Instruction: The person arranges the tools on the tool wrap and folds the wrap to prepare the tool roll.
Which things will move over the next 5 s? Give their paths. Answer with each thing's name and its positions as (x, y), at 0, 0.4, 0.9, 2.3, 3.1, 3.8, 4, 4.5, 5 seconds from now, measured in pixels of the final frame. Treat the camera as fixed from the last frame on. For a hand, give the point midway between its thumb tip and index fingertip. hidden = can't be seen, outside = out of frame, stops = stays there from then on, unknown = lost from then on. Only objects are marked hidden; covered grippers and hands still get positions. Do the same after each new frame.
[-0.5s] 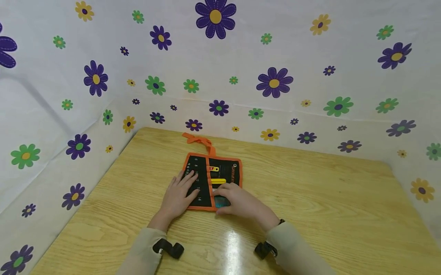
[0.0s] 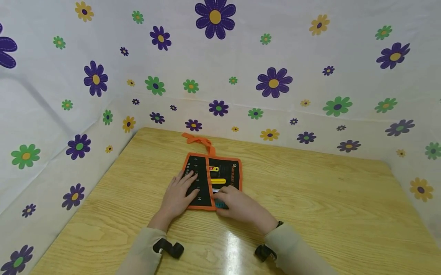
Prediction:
right hand: (215, 202) (215, 194) (220, 184) (223, 186) (223, 174) (223, 176) (224, 179) (229, 179) (230, 178)

